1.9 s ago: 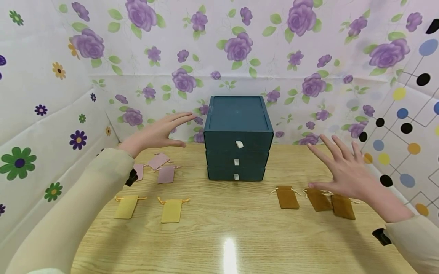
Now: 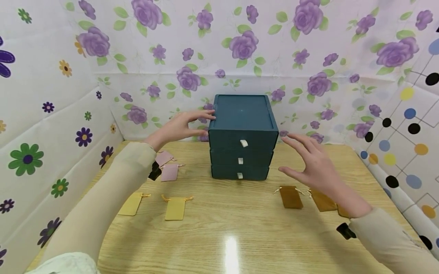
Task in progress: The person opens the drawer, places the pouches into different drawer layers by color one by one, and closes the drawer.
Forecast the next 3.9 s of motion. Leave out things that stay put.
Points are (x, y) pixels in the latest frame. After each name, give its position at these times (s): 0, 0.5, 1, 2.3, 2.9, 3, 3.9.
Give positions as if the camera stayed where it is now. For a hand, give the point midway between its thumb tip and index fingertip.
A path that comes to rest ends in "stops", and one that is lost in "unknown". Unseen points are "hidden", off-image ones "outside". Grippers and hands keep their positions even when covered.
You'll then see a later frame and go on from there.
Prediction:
teal plastic drawer with white tab: (244, 140) (244, 140) (244, 140) (242, 140) (242, 141) (242, 143) (243, 158)
right hand: (277, 153) (263, 147) (248, 145) (240, 144) (240, 146) (240, 147) (242, 166)

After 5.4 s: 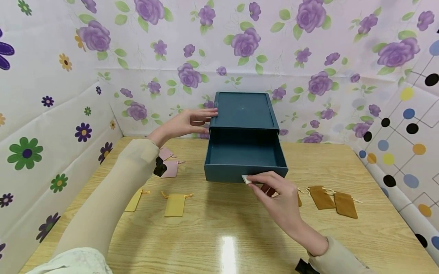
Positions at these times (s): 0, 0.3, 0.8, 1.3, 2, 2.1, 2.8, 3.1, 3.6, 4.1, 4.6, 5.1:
brown drawstring pouch: (299, 200) (299, 200) (299, 200) (299, 200) (299, 200) (299, 200) (299, 200) (285, 191) (284, 191) stops
right hand: (246, 182) (246, 183) (250, 184) (293, 163) (289, 166) (287, 168) (283, 186) (283, 188) stops

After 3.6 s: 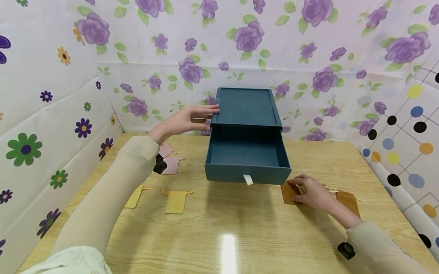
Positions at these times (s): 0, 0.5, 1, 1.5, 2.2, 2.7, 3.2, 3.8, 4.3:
brown drawstring pouch: (290, 193) (290, 193) (290, 195) (288, 192) (286, 187) (286, 188) (289, 189) (295, 156) (285, 123)
right hand: (285, 188) (285, 188) (284, 190) (284, 188) (286, 181) (285, 181) (288, 183) (295, 152) (291, 118)

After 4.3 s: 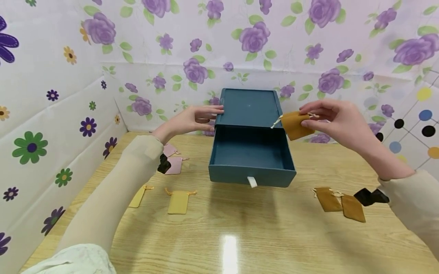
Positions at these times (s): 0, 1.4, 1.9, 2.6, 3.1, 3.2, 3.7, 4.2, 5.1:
brown drawstring pouch: (296, 126) (239, 156) (236, 155) (232, 157) (232, 157) (232, 157) (235, 156) (234, 154) (233, 152)
right hand: (297, 119) (232, 151) (229, 150) (227, 152) (225, 152) (226, 152) (231, 150) (228, 148) (227, 150)

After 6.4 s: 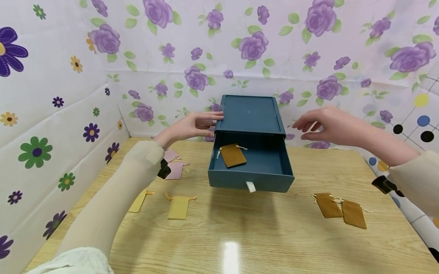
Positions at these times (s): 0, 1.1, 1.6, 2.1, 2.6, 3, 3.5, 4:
brown drawstring pouch: (329, 205) (329, 205) (329, 205) (326, 206) (323, 207) (321, 207) (319, 203) (320, 192)
right hand: (293, 134) (318, 178) (322, 194) (319, 200) (314, 200) (312, 201) (312, 196) (310, 187)

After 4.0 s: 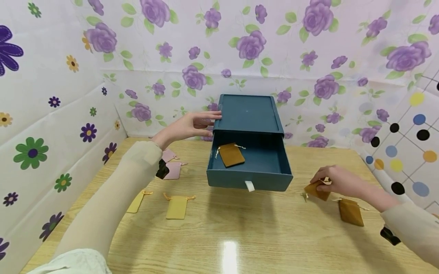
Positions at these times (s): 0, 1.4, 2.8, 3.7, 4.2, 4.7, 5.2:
brown drawstring pouch: (318, 190) (271, 123) (229, 139) (226, 155) (227, 160) (229, 162) (231, 160)
right hand: (308, 185) (266, 120) (221, 135) (217, 150) (218, 155) stops

